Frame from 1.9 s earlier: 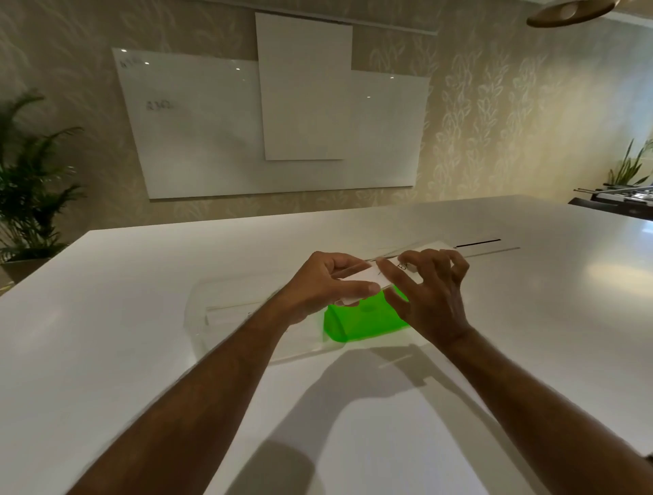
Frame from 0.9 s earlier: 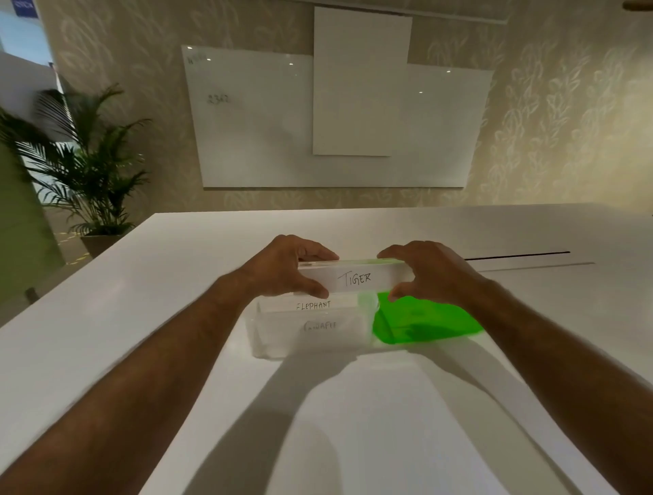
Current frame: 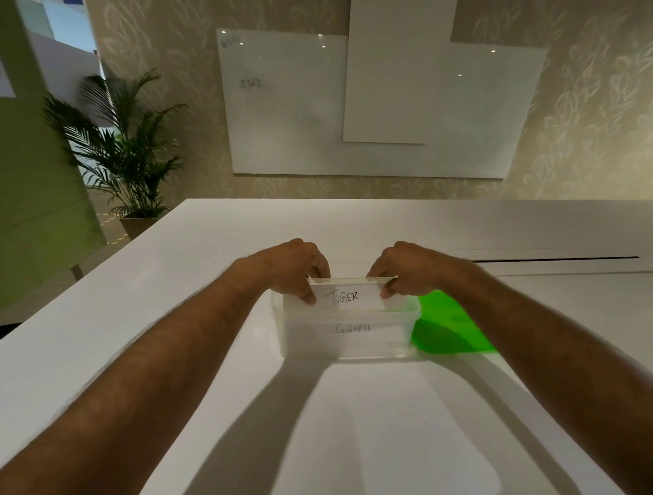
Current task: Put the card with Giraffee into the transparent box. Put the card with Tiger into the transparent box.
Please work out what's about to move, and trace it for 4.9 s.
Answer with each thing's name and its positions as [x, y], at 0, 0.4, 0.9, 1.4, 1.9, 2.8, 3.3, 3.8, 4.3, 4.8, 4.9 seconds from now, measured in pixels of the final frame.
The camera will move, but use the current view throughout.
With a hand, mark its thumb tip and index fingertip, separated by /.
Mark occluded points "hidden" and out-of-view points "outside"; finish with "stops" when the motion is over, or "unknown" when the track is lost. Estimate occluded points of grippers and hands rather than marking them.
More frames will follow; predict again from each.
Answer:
white card labeled Tiger: [349, 295] [347, 315] [348, 325] [344, 411] stops
transparent plastic box: [347, 319] [347, 319] [347, 319] [347, 319] [345, 318] [344, 375] [341, 397] [347, 391] stops
left hand: [312, 304]/[325, 283] [308, 308]/[325, 304] [309, 316]/[325, 308] [288, 260]/[278, 249] [271, 268]/[294, 274] [244, 310]/[278, 310] [235, 337]/[263, 323] [289, 325]/[262, 288] [436, 287]/[386, 242] [542, 296]/[474, 257] [548, 293]/[472, 264]
right hand: [384, 297]/[368, 282] [385, 308]/[369, 303] [383, 315]/[368, 301] [411, 262]/[403, 271] [417, 266]/[412, 264] [434, 302]/[409, 303] [439, 326]/[401, 329] [429, 317]/[432, 284] [481, 301]/[496, 259] [547, 310]/[563, 274] [547, 313]/[561, 279]

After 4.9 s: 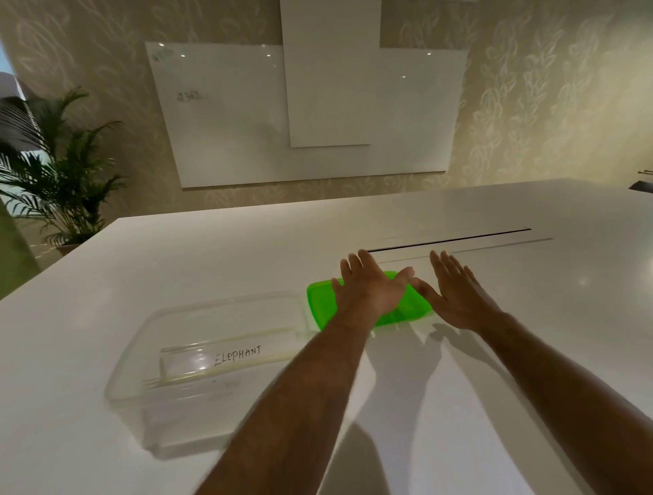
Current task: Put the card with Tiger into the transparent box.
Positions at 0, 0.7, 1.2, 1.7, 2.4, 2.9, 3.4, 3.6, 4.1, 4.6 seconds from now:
green plastic lid: [371, 300] [368, 300] [393, 272] [374, 231] [284, 275] [211, 251] [213, 240] [214, 259] [238, 289] [236, 301]
left hand: [410, 266]/[358, 249] [367, 280]/[313, 295] [377, 246]/[331, 265] [288, 204]/[293, 218] [217, 268]/[220, 266] [197, 261]/[176, 249] [159, 234]/[189, 242] [93, 233]/[169, 247] [157, 269]/[173, 276] [147, 272]/[144, 298]
right hand: [417, 284]/[436, 253] [413, 288]/[418, 309] [449, 283]/[454, 269] [422, 257]/[425, 249] [347, 260]/[342, 245] [268, 263]/[264, 260] [251, 261]/[246, 251] [269, 262]/[258, 252] [291, 252]/[286, 256] [288, 278]/[279, 271]

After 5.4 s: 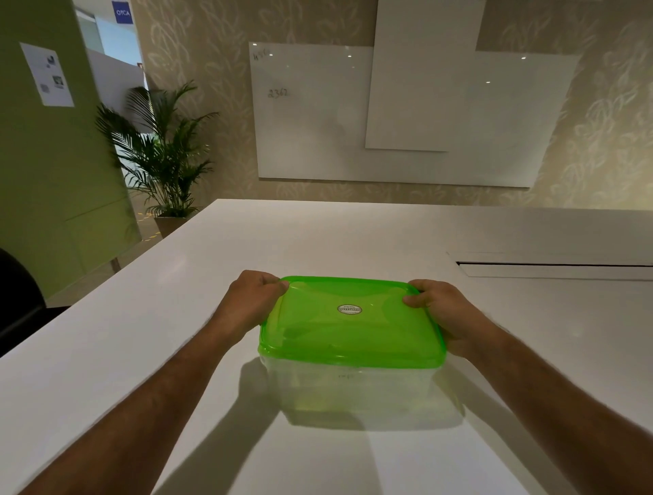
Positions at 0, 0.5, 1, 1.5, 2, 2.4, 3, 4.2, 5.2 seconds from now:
left hand: [287, 281]/[283, 287] [283, 287]/[286, 293] [289, 277]/[285, 292] [289, 277]/[284, 293] [288, 277]/[286, 291] [288, 278]/[284, 292] [315, 261]/[298, 285] [304, 275]/[295, 290] [289, 360]/[261, 381]
right hand: [404, 303]/[401, 297] [401, 298]/[396, 295] [402, 285]/[393, 295] [398, 294]/[396, 291] [400, 293]/[398, 289] stops

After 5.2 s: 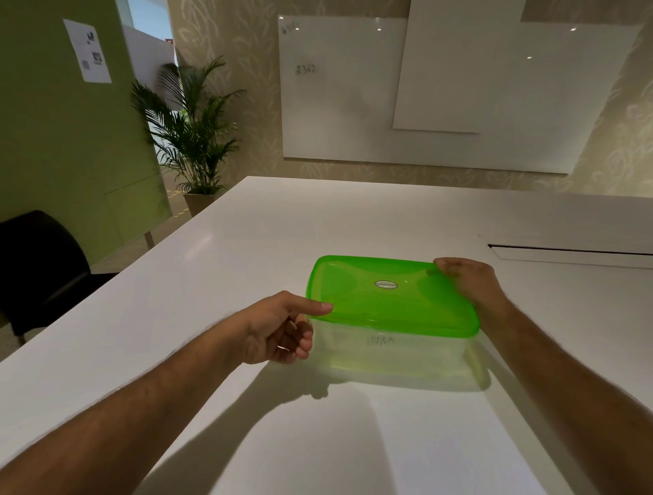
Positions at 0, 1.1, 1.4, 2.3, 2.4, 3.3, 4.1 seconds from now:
left hand: [333, 319]/[307, 337] [326, 330]/[321, 293] [326, 320]/[323, 299] [367, 288]/[354, 267] [380, 291]/[368, 256] [384, 299]/[361, 257] [395, 280]/[375, 232]
right hand: [437, 267]/[435, 262] [437, 266]/[435, 262] [437, 267]/[434, 262] [419, 260]/[421, 250] [397, 270]/[405, 250] [379, 289]/[392, 260] [393, 258]/[400, 234]

